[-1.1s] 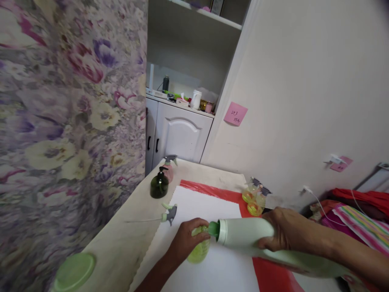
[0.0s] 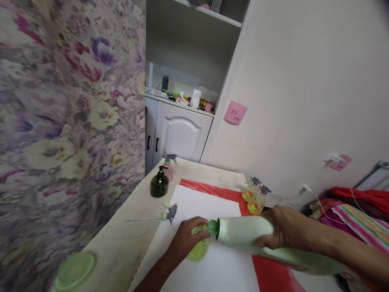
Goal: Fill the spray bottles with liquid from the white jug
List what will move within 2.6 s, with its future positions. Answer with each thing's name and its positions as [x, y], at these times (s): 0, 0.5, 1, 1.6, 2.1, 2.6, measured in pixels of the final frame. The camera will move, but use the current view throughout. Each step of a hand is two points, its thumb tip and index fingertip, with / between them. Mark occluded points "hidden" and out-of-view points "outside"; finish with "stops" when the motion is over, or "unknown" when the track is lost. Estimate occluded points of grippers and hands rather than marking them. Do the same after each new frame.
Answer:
white detergent jug with green spout: [274, 244] [274, 245] [271, 252] [253, 215] [230, 193] [231, 195]
light green translucent spray bottle: [198, 244] [198, 244] [198, 244] [199, 244] [199, 235] [199, 237]
left hand: [208, 233]/[211, 228] [208, 235]/[210, 229] [208, 233]/[210, 228] [206, 234]/[210, 226] [201, 242]/[207, 228] [201, 241]/[208, 227]
right hand: [260, 243]/[268, 236] [260, 242]/[268, 236] [260, 248]/[268, 246] [262, 200]/[272, 216] [244, 192]/[243, 205] [244, 202]/[244, 204]

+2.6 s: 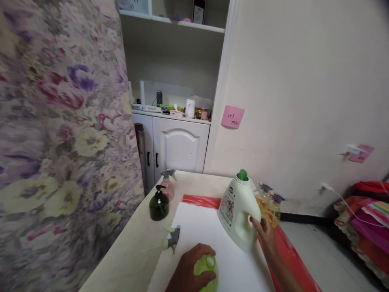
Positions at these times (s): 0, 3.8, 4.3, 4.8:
white detergent jug with green spout: [239, 213] [269, 224] stops
light green translucent spray bottle: [206, 274] hidden hidden outside
grey and green trigger spray head: [173, 238] [185, 236] [260, 286] [265, 284]
left hand: [209, 280]/[216, 259] [189, 254]/[186, 236] outside/[258, 274] outside/[268, 282]

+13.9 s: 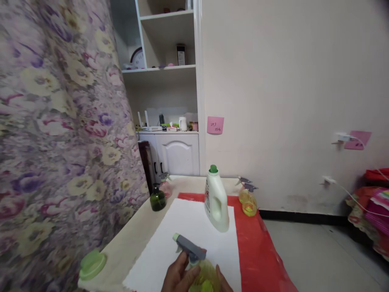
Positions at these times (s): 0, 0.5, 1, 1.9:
light green translucent spray bottle: hidden [206, 281] [205, 279] [204, 267]
grey and green trigger spray head: hidden [192, 250] [195, 243] [201, 238]

